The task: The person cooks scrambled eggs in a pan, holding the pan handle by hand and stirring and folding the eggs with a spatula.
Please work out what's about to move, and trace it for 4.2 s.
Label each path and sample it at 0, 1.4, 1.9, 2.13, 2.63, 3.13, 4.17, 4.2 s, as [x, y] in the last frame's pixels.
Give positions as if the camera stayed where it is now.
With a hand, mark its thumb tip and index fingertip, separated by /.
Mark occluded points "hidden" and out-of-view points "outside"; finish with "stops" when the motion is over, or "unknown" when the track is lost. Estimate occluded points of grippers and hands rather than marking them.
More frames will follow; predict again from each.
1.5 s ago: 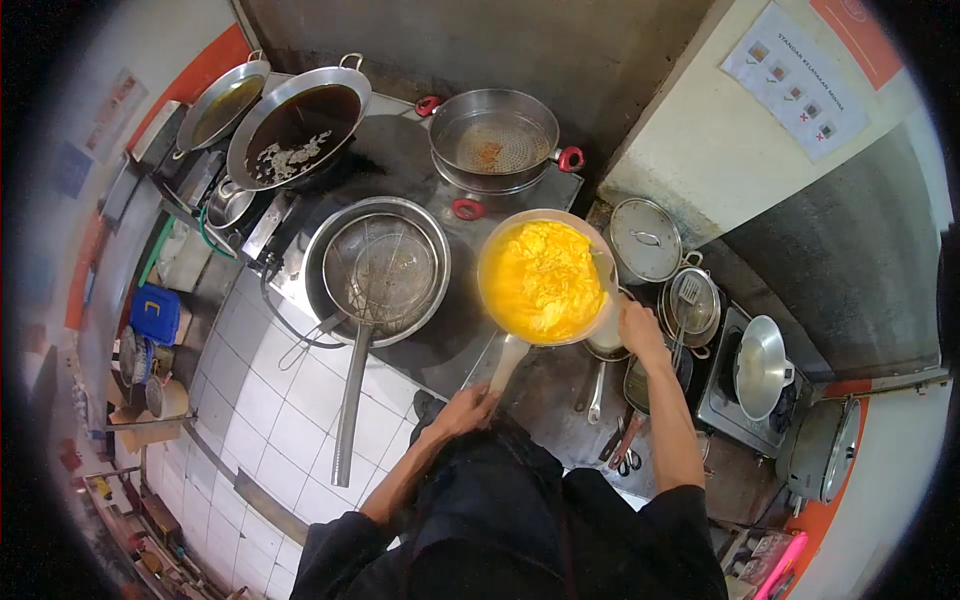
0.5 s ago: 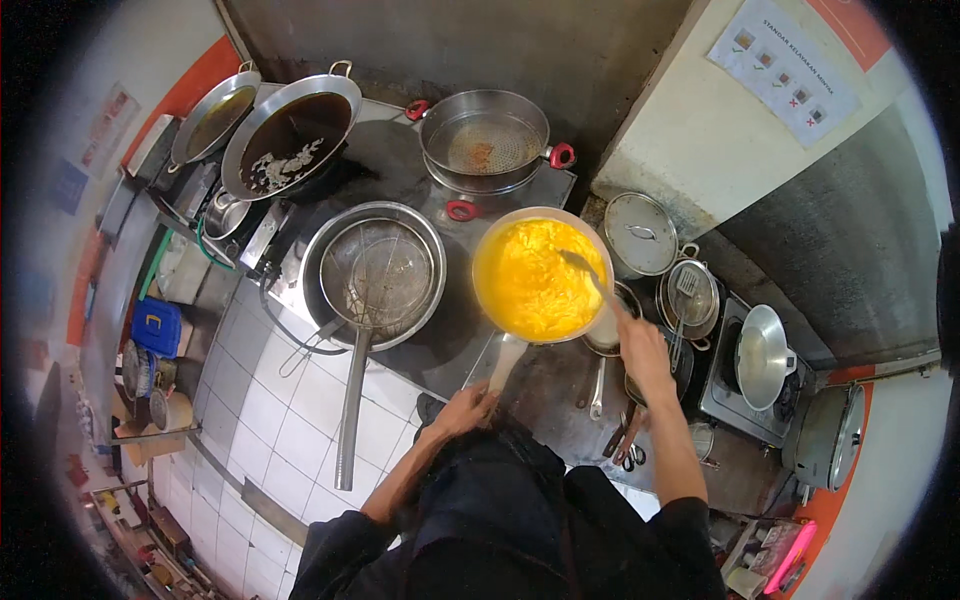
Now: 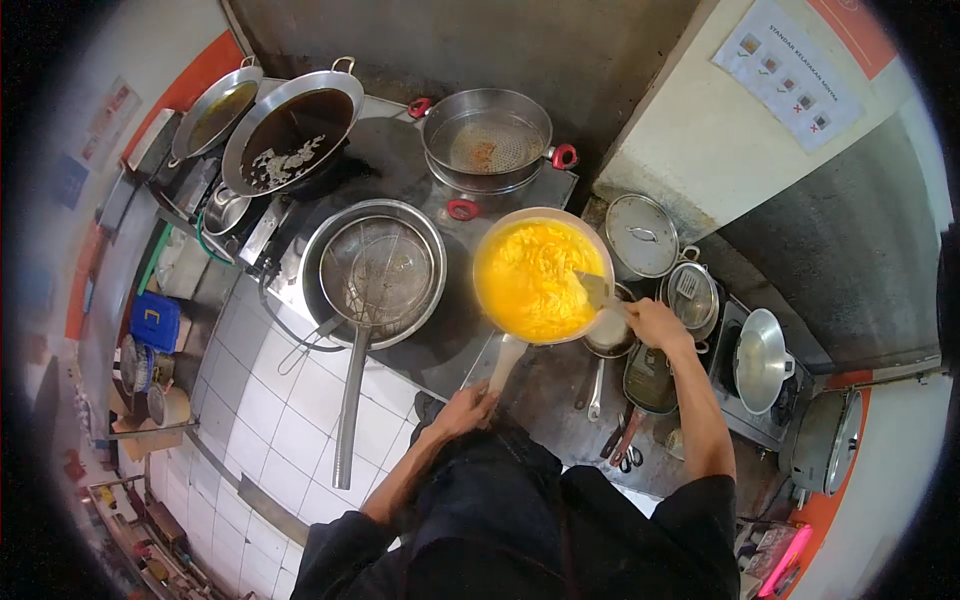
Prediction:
grey slotted spatula: [606, 297] [561, 331] [597, 279] [606, 291] [556, 320] [589, 285] [559, 308] [562, 303]
right hand: [631, 317]/[625, 306] [581, 350]/[576, 337] [634, 320]/[626, 301] [630, 317]/[625, 300] [570, 335]/[568, 320] [623, 334]/[618, 310] [588, 348]/[583, 329] [595, 349]/[591, 328]

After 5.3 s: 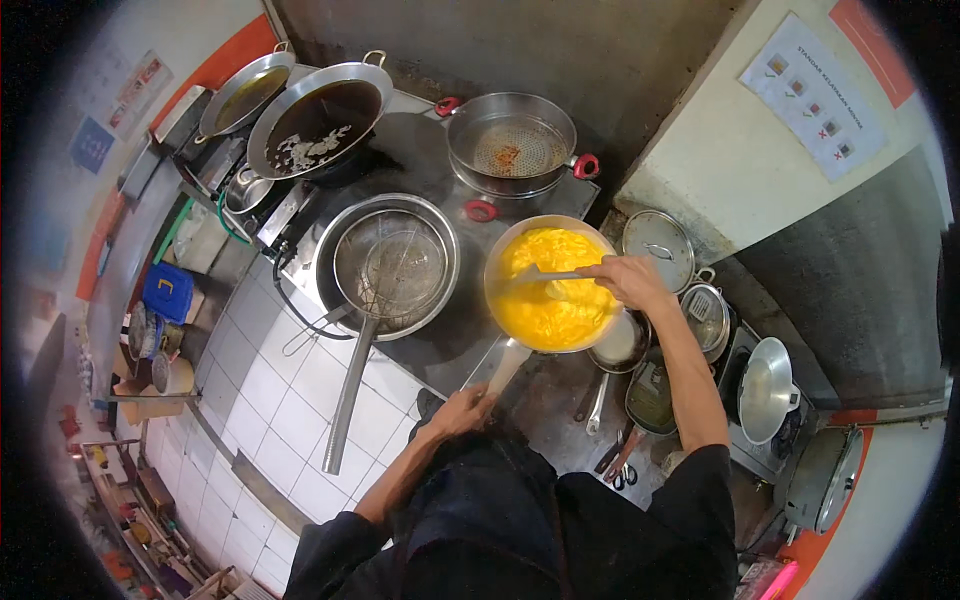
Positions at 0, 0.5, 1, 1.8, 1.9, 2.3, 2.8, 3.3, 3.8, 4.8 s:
grey slotted spatula: [555, 276] [614, 309] [596, 275] [599, 261] [608, 249] [613, 282] [576, 337] [572, 299] [595, 331] [607, 322]
right hand: [605, 282]/[586, 269] [634, 364]/[638, 342] [611, 311]/[614, 288] [642, 295]/[626, 270] [643, 279]/[629, 252] [629, 288]/[631, 293] [613, 332]/[607, 338] [619, 308]/[612, 304] [634, 318]/[623, 317] [599, 351]/[586, 344]

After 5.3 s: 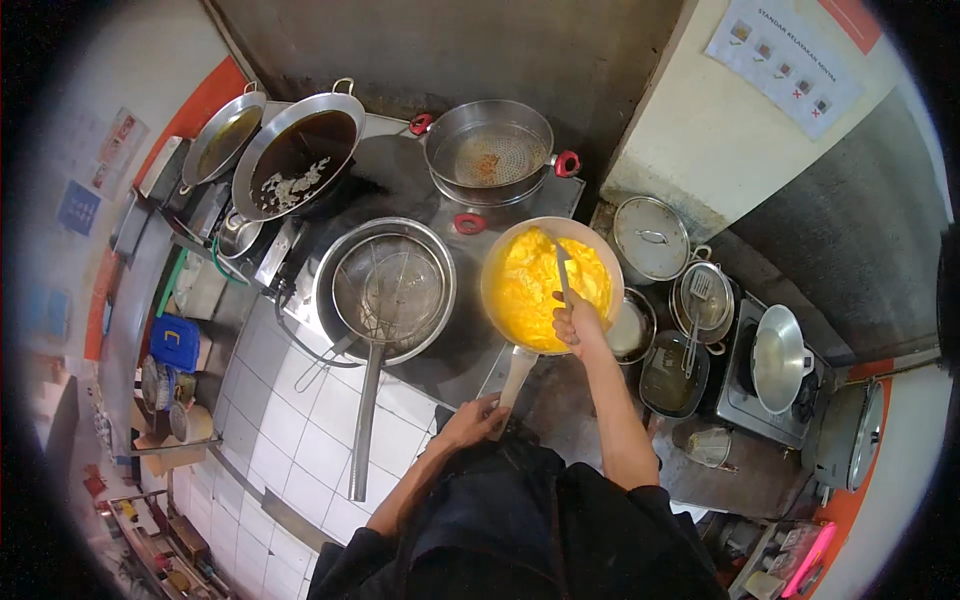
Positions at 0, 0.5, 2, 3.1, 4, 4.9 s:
grey slotted spatula: [562, 271] [550, 314] [533, 329] [590, 302] [550, 309] [573, 317]
left hand: [506, 410]/[502, 399] [504, 410]/[500, 398] [506, 410]/[502, 399] [506, 408]/[503, 400] [504, 410]/[503, 400] [451, 417]/[449, 408]
right hand: [575, 289]/[559, 295] [578, 344]/[580, 348] [560, 349]/[555, 338] [595, 326]/[587, 328] [570, 332]/[567, 318] [587, 336]/[583, 324]

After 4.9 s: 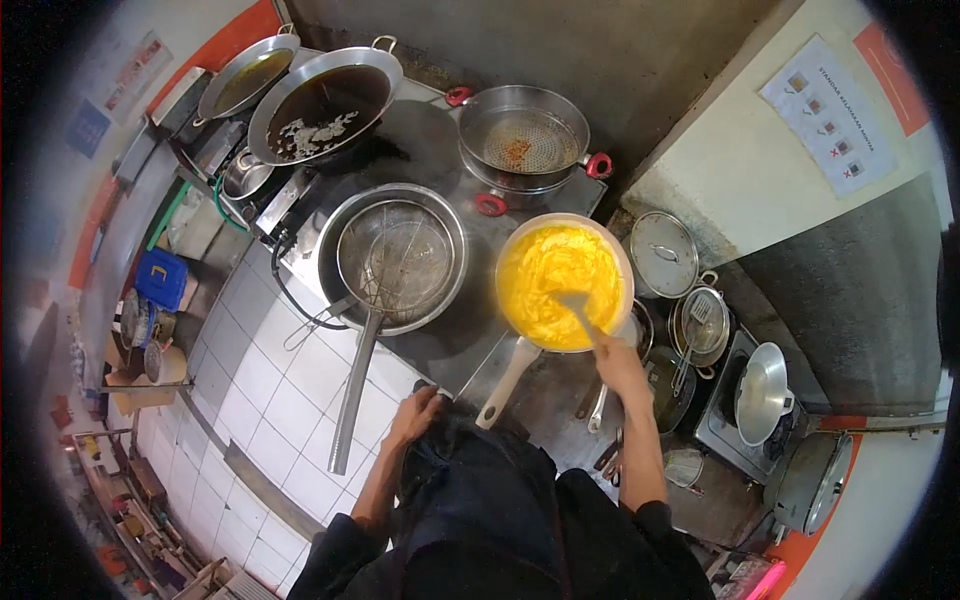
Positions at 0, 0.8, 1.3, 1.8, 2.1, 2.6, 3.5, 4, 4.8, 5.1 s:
grey slotted spatula: [582, 318] [591, 316] [597, 297] [573, 284] [595, 304] [580, 287] [578, 310] [592, 317] [590, 313] [567, 310]
left hand: [441, 397]/[439, 388] [400, 437]/[398, 434] [401, 426]/[400, 423] stops
right hand: [593, 339]/[590, 327] [602, 337]/[597, 323] [600, 324]/[599, 310] [583, 319]/[583, 305] [602, 329]/[599, 311] [594, 318]/[590, 303] [600, 330]/[596, 313] [605, 337]/[599, 319] [605, 334]/[602, 320] [594, 334]/[590, 319]

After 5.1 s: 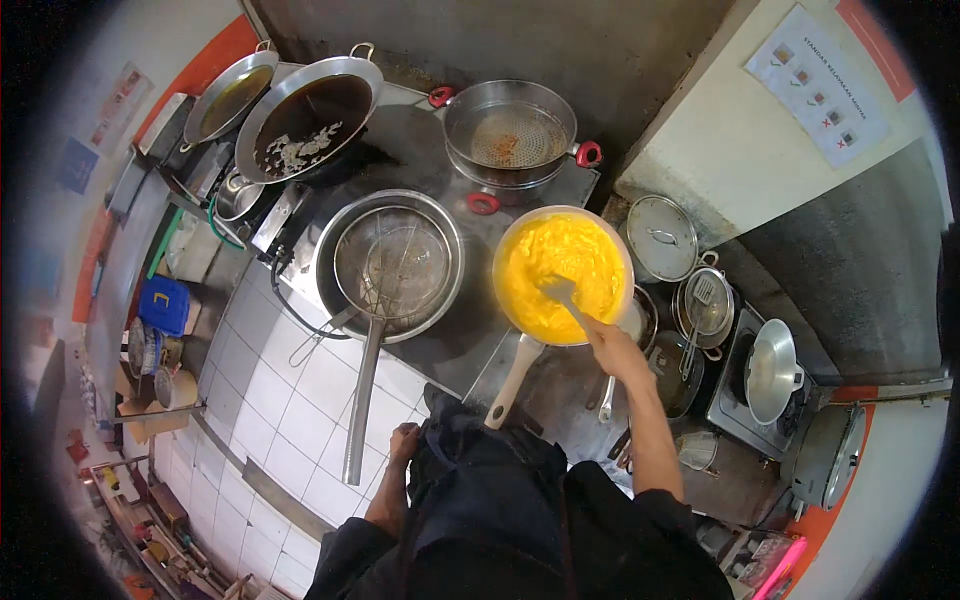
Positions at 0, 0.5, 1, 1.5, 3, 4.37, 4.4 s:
grey slotted spatula: [570, 304] [594, 307] [598, 286] [571, 288] [594, 279] [575, 307] [576, 309]
right hand: [599, 327]/[594, 312] [606, 323]/[600, 309] [604, 311]/[601, 299] [588, 315]/[584, 301] [603, 303]/[598, 289] [596, 325]/[590, 313] [600, 325]/[594, 314]

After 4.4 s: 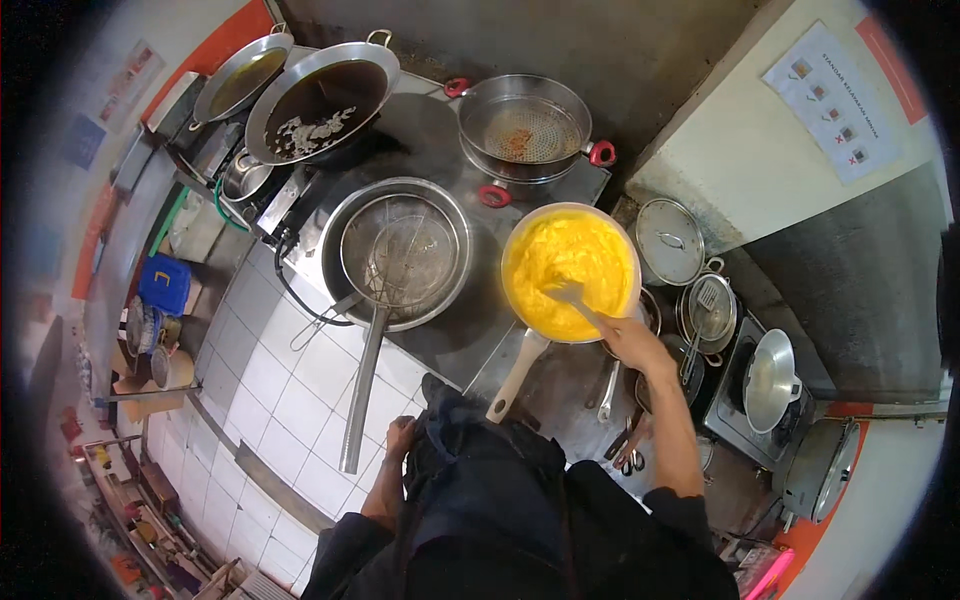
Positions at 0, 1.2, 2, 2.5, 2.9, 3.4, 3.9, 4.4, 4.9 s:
grey slotted spatula: [581, 306] [619, 311] [638, 291] [585, 247] [579, 287] [624, 241] [631, 307] [572, 312] [604, 287]
right hand: [604, 324]/[598, 312] [631, 329]/[626, 316] [640, 326]/[643, 314] [619, 269]/[611, 261] [616, 306]/[607, 287] [648, 264]/[646, 254] [659, 300]/[660, 304] [607, 317]/[599, 323] [640, 312]/[632, 319]

